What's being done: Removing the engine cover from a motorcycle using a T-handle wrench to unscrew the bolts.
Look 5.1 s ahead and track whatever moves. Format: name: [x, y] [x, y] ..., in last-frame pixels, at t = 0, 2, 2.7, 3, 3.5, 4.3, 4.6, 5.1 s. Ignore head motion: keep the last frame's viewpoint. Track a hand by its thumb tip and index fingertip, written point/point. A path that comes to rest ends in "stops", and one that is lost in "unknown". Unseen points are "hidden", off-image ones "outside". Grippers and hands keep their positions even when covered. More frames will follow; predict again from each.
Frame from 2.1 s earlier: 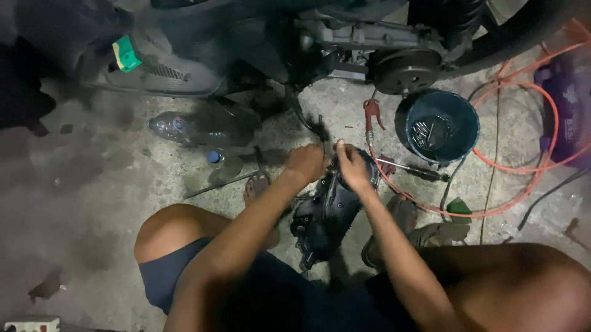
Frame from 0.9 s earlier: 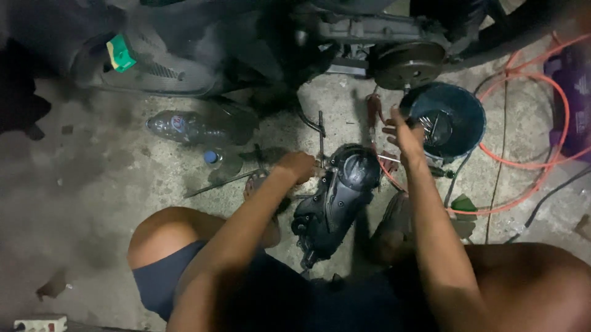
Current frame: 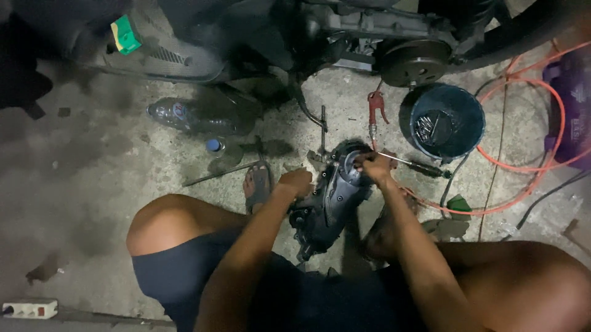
black engine (CVT) cover: [332, 198] [340, 205] [363, 179] [396, 151] [397, 120] [386, 82] [379, 75] [376, 73]
left hand: [313, 189]/[308, 184] [320, 186]/[316, 181] [299, 153]/[294, 152] [289, 142]/[279, 155] [331, 119]/[319, 139] [314, 83]/[308, 98] [290, 78]/[307, 85] [290, 74]/[302, 81]
right hand: [361, 162]/[361, 159] [360, 178]/[355, 180] [387, 154]/[377, 162] [422, 122]/[408, 134] [446, 104]/[435, 114] [429, 74]/[418, 85] [424, 67]/[414, 79] [421, 66]/[412, 79]

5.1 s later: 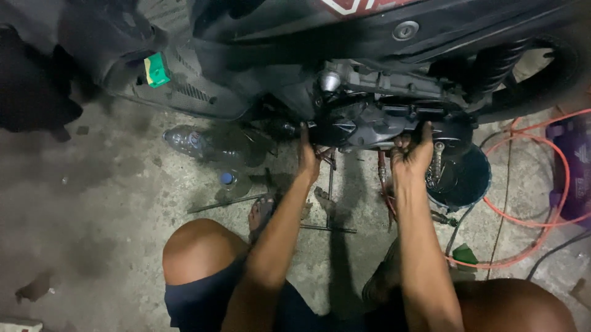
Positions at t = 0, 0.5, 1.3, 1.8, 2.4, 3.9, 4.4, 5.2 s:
left hand: [303, 119]/[313, 124] [301, 116]/[310, 125] [309, 112]/[308, 118] [319, 118]/[320, 117] [317, 120]/[323, 123] [308, 125]/[313, 123] [322, 133]/[315, 125] [319, 133]/[319, 135]
right hand: [429, 121]/[419, 131] [426, 124]/[413, 137] [419, 123]/[410, 135] [421, 124]/[412, 139] [406, 130]/[404, 139] [460, 128]/[448, 113] [464, 122]/[449, 113] [462, 107]/[445, 108]

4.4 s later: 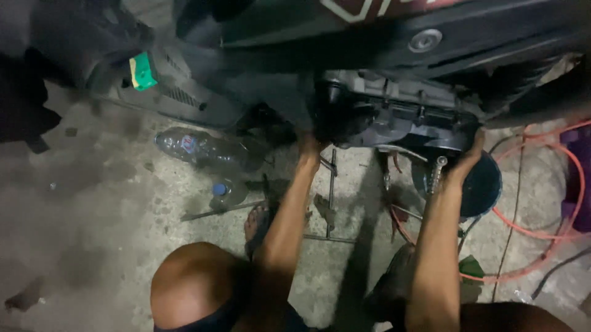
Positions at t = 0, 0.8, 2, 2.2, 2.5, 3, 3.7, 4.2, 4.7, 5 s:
black engine (CVT) cover: [399, 129] [398, 122] [392, 125] [391, 124] [390, 121] [395, 119] [392, 119] [394, 112] stops
left hand: [323, 133]/[314, 125] [319, 134]/[319, 135] [308, 127]/[311, 128] [309, 128]/[313, 130] [309, 130]/[313, 133] [305, 132]/[307, 133] [328, 135]/[312, 123] [327, 133]/[309, 127] [281, 130]/[267, 132] [301, 128]/[309, 118]
right hand: [482, 127]/[464, 115] [482, 111]/[460, 110] [484, 128]/[467, 123] [486, 128]/[470, 124] [489, 131]/[475, 127] [483, 132]/[471, 130] [478, 145]/[463, 151] [485, 135]/[472, 141] [477, 141]/[467, 135] [484, 133]/[469, 137]

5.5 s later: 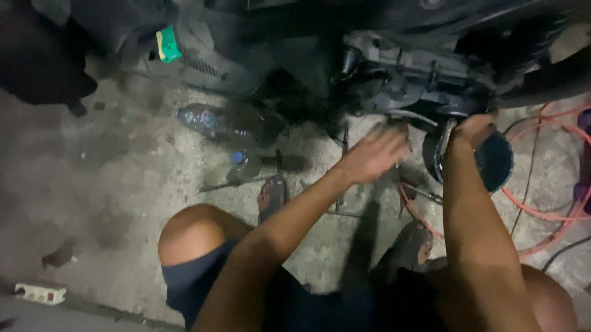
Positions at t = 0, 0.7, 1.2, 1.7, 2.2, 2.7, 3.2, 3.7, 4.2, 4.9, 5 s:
left hand: [384, 154]/[395, 141] [411, 112]/[430, 76] [402, 95]/[435, 75] [387, 98]/[432, 74] [371, 155]/[387, 131] [373, 148]/[380, 123] [399, 113]/[420, 95] [399, 115]/[425, 90] [393, 115]/[422, 87] [386, 118]/[423, 87] [386, 120]/[422, 88]
right hand: [494, 117]/[481, 118] [512, 105]/[522, 104] [514, 94]/[530, 89] [511, 88]/[525, 81] [505, 81]/[521, 85] [505, 78]/[518, 84] [506, 77]/[522, 83] [504, 75]/[521, 83] [460, 79]/[514, 69] [429, 100]/[452, 100] [420, 110]/[437, 116]

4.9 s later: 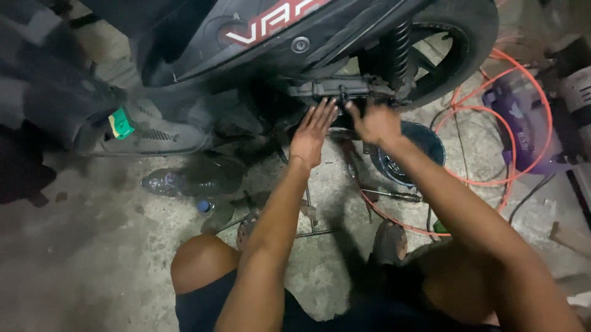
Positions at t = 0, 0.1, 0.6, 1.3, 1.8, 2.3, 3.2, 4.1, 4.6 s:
left hand: [319, 138]/[336, 107] [320, 139]/[336, 108] [329, 136]/[338, 109] [317, 139]/[338, 113] [318, 133]/[337, 111] [325, 151]/[339, 131] [316, 119]/[302, 131] [322, 116]/[306, 134] [325, 115]/[312, 133]
right hand: [348, 116]/[368, 111] [345, 125]/[361, 126] [357, 132]/[362, 128] [351, 120]/[359, 123] [355, 131]/[368, 135] [360, 136]/[371, 143] [360, 133]/[362, 138] [353, 142]/[369, 146] [371, 116]/[382, 131]

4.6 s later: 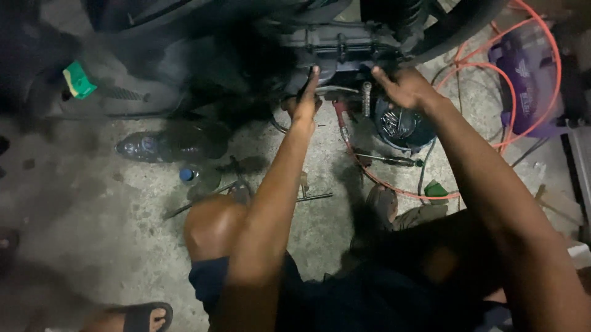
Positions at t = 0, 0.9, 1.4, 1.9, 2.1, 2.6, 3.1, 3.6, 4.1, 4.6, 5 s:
black engine (CVT) cover: [331, 70] [318, 75] [304, 77] [322, 72] [316, 74] [327, 72] [330, 71] stops
long thin bolt: hidden hidden hidden hidden hidden hidden [355, 139] [342, 135] [330, 134] [326, 126] [324, 126]
left hand: [319, 68]/[304, 89] [312, 79]/[298, 94] [312, 93]/[291, 103] [320, 69]/[298, 83] [317, 80]/[287, 90] [314, 73]/[303, 91] [310, 74]/[304, 91] [312, 72]/[292, 93] [309, 75]/[295, 91] [296, 79]/[284, 85] [289, 146]/[280, 140]
right hand: [373, 69]/[382, 88] [425, 110]/[428, 116] [413, 125]/[412, 130] [406, 127]/[406, 130] [408, 127]/[411, 129] [404, 122]/[411, 133] [361, 137]/[374, 147] [347, 130]/[360, 144] [340, 137]/[341, 128] [332, 126]/[328, 104] [334, 135]/[332, 113]

